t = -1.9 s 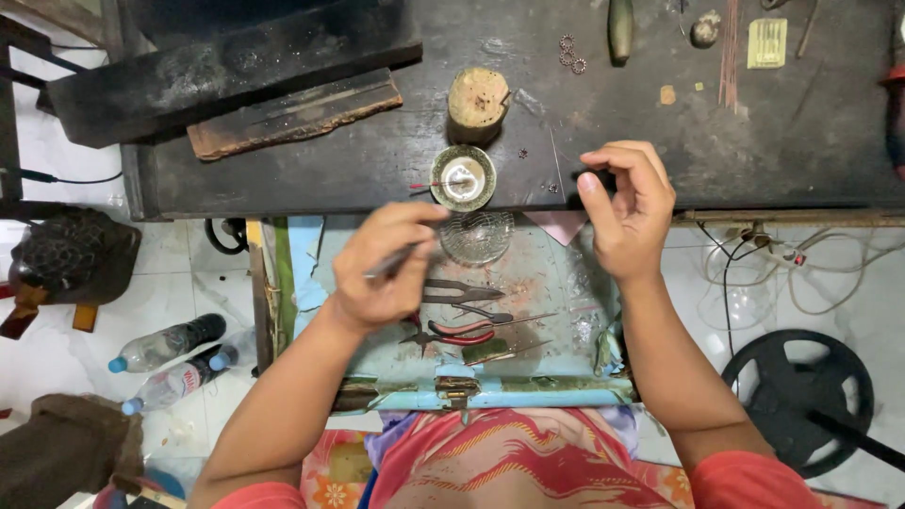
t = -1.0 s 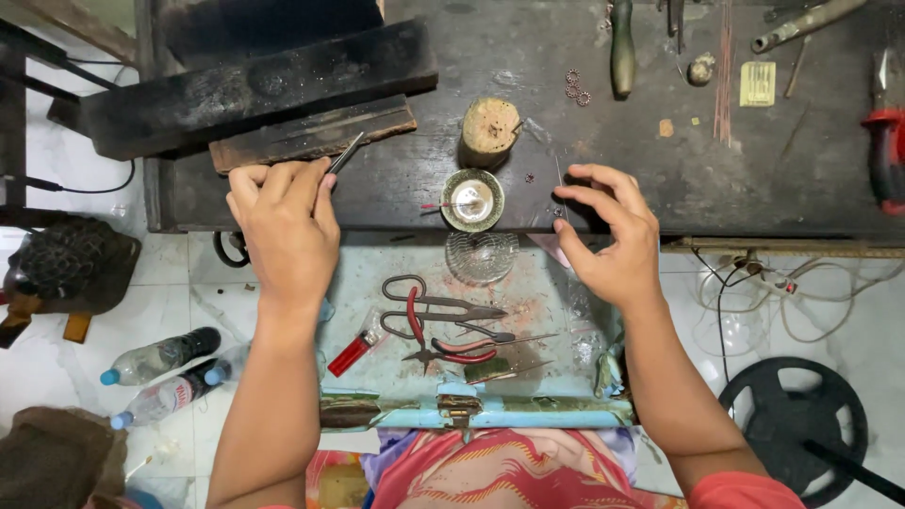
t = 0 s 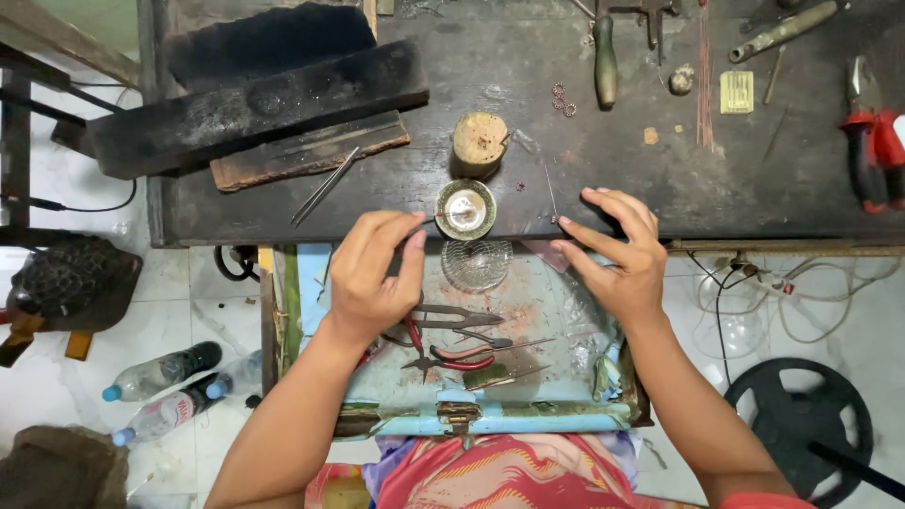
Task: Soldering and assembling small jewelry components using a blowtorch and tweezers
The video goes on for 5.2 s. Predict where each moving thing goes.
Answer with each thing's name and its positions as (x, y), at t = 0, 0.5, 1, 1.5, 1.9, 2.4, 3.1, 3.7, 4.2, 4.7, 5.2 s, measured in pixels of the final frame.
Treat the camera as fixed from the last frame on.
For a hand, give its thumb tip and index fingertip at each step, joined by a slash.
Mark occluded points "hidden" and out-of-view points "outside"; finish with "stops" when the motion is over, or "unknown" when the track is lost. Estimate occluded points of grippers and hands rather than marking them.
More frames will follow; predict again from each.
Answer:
small dark metal pliers: (486, 341) (486, 341) (495, 346) (485, 336) (485, 311) (450, 273) (483, 300) (466, 268) (463, 267) (480, 262) (481, 266)
small copper beaded ring: (519, 187) (519, 187) (519, 187) (519, 187) (519, 187) (519, 187) (519, 187) (519, 187) (519, 187) (527, 178) (577, 185)
left hand: (419, 230)/(425, 219) (468, 327)/(473, 322) (481, 344)/(483, 338) (478, 352)/(482, 323) (484, 316)/(494, 308) (480, 265)/(497, 227) (491, 301)/(498, 277) (482, 260)/(489, 228) (481, 267)/(488, 240) (488, 278)/(496, 250) (490, 280)/(496, 251)
right hand: (555, 237)/(559, 223) (556, 237)/(559, 233) (634, 201)/(633, 195) (594, 207)/(589, 203) (645, 232)/(638, 223) (593, 198)/(606, 175) (586, 179)/(595, 161) (567, 213)/(585, 190) (616, 157)/(618, 148) (533, 187)/(530, 175) (582, 191)/(577, 175)

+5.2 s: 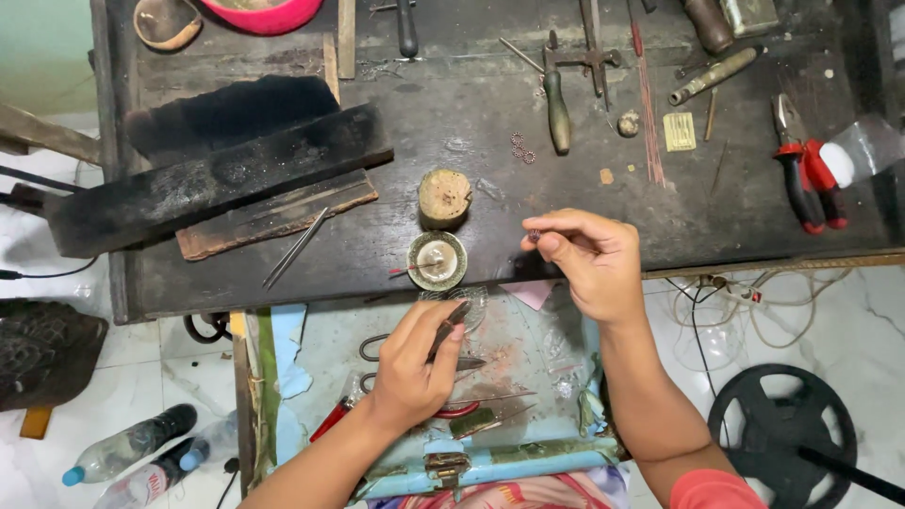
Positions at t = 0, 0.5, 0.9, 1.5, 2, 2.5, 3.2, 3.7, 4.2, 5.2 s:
small dark metal pliers: (447, 327) (449, 326) (448, 330) (448, 327) (444, 330) (437, 329) (432, 341) (435, 346) (437, 351) (439, 360)
small copper beaded ring: (533, 236) (536, 248) (546, 263) (535, 217) (524, 211) stops
left hand: (460, 332)/(463, 304) (461, 332)/(465, 306) (459, 334)/(463, 308) (458, 334)/(463, 309) (456, 335)/(460, 310) (446, 340)/(445, 305) (440, 341)/(448, 316) (443, 353)/(442, 320) (444, 354)/(443, 325) (451, 354)/(447, 333)
right hand: (538, 241)/(532, 226) (540, 252)/(534, 238) (556, 266)/(546, 254) (539, 233)/(538, 215) (565, 204)/(564, 185) (468, 322)/(470, 305) (452, 330)/(458, 327) (455, 351)/(458, 342) (453, 357)/(456, 349) (453, 369)/(455, 363)

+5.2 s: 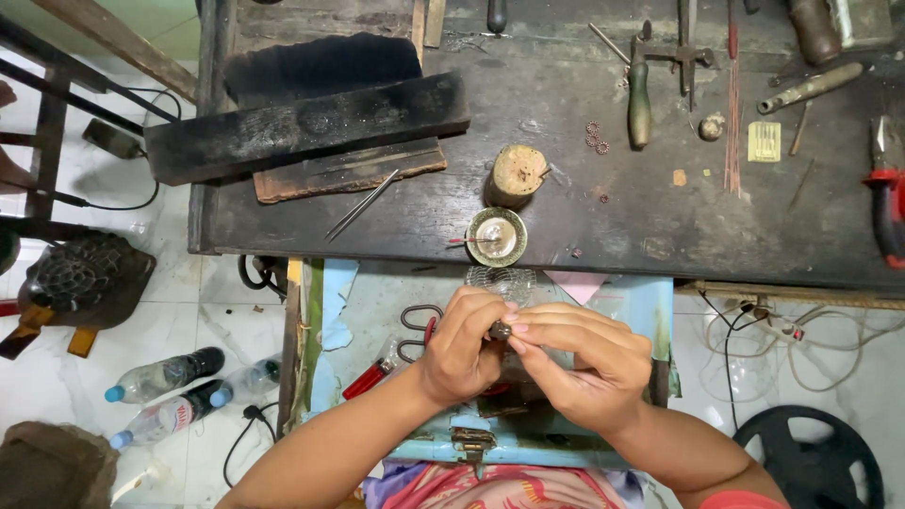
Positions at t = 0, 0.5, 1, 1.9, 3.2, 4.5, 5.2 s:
small dark metal pliers: (496, 332) (496, 331) (495, 326) (489, 354) (484, 354) (480, 337) (478, 343)
left hand: (507, 329)/(511, 306) (511, 326)/(510, 305) (507, 325)/(510, 301) (525, 359)/(510, 352) (506, 364)/(490, 359) (516, 346)/(513, 353) (507, 354)/(505, 361)
right hand: (516, 341)/(522, 334) (516, 339)/(521, 334) (514, 338)/(520, 330) (522, 366)/(531, 358) (508, 371)/(517, 366) (515, 330)/(517, 336) (508, 336)/(517, 345)

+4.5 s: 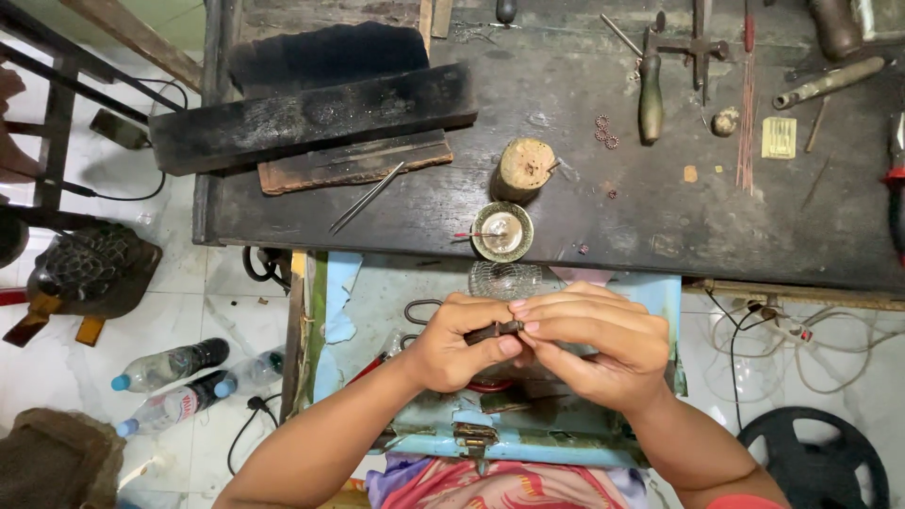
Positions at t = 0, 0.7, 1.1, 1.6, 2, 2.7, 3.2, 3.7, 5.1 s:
small dark metal pliers: (488, 332) (486, 339) (485, 341) (485, 333) (502, 308) (502, 312) (502, 316) (503, 319) (534, 337)
left hand: (525, 343)/(521, 349) (515, 351)/(513, 357) (513, 353)/(514, 359) (517, 342)/(512, 354) (515, 316)/(534, 329) (517, 319)/(534, 336) (518, 320)/(526, 343) (519, 325)/(529, 348) (545, 349)/(546, 342)
right hand: (524, 327)/(527, 333) (517, 333)/(526, 342) (517, 334)/(524, 343) (525, 328)/(533, 331) (546, 300)/(551, 303) (533, 302)/(538, 306) (524, 306)/(535, 303) (527, 311)/(537, 314) (596, 274)/(614, 284)

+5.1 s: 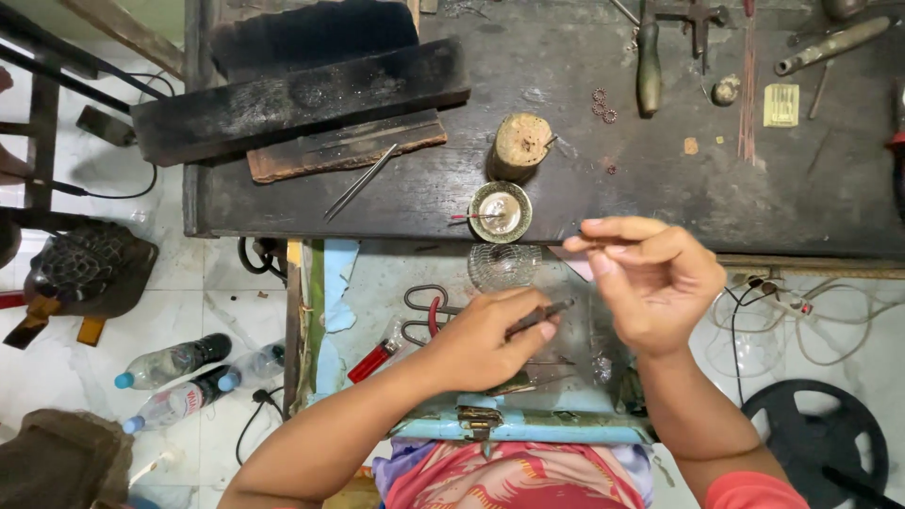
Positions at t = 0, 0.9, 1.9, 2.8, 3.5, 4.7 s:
small dark metal pliers: (532, 320) (525, 360) stops
thin metal wire: hidden hidden (527, 242) (501, 293) (530, 282) (523, 288)
small dark beaded jewelry piece: (579, 225) (579, 225) (571, 225) (522, 292) (546, 277) (530, 282)
left hand: (543, 331)/(544, 325) (490, 279)/(507, 274) (486, 257)/(492, 256) (491, 306)/(498, 307) (513, 288)/(519, 289) (503, 298)/(520, 290)
right hand: (595, 254)/(613, 264) (550, 270)/(538, 241) (580, 232)/(572, 222) (519, 303)/(527, 288) (543, 287)/(550, 270) (535, 295)/(540, 276)

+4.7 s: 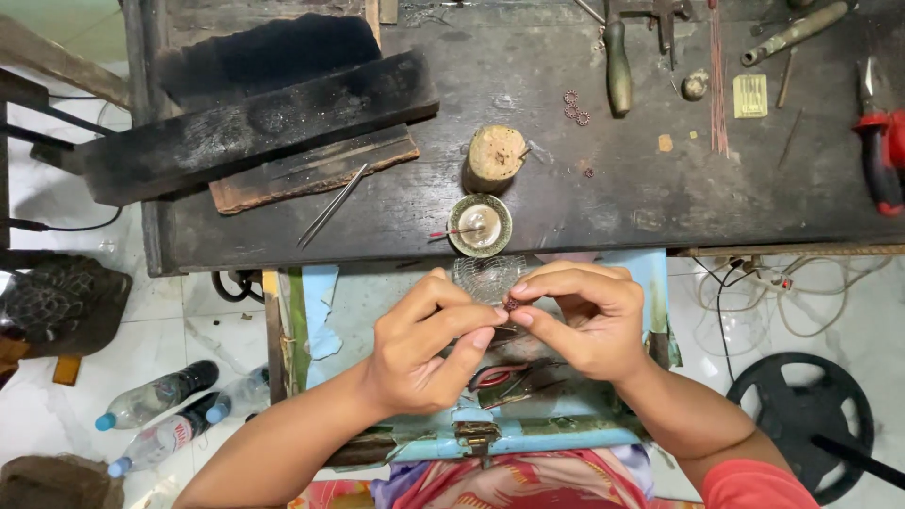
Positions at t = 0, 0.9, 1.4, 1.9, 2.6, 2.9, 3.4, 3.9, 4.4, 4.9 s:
small dark metal pliers: (515, 376) (515, 376) (515, 376) (515, 376) (515, 376) (515, 376) (515, 376) (515, 376) (527, 369) (535, 364)
small dark beaded jewelry piece: (512, 303) (510, 302) (511, 303) (510, 305) (511, 304) (508, 301) (505, 298) (503, 297) (535, 259) (605, 242)
left hand: (485, 327)/(502, 317) (486, 306)/(496, 312) (485, 309)/(496, 316) (482, 307)/(493, 312) (485, 306)/(497, 309) (485, 305)/(498, 305) (485, 301)/(498, 298) (487, 303)/(497, 297) (519, 367)/(501, 339) (528, 378)/(529, 360)
right hand: (518, 315)/(521, 296) (510, 306)/(515, 295) (511, 309)/(514, 294) (511, 311)/(516, 299) (510, 310)/(514, 300) (509, 307)/(513, 296) (514, 304)/(510, 294) (511, 301)/(509, 294) (539, 265)/(539, 254) (609, 250)/(617, 238)

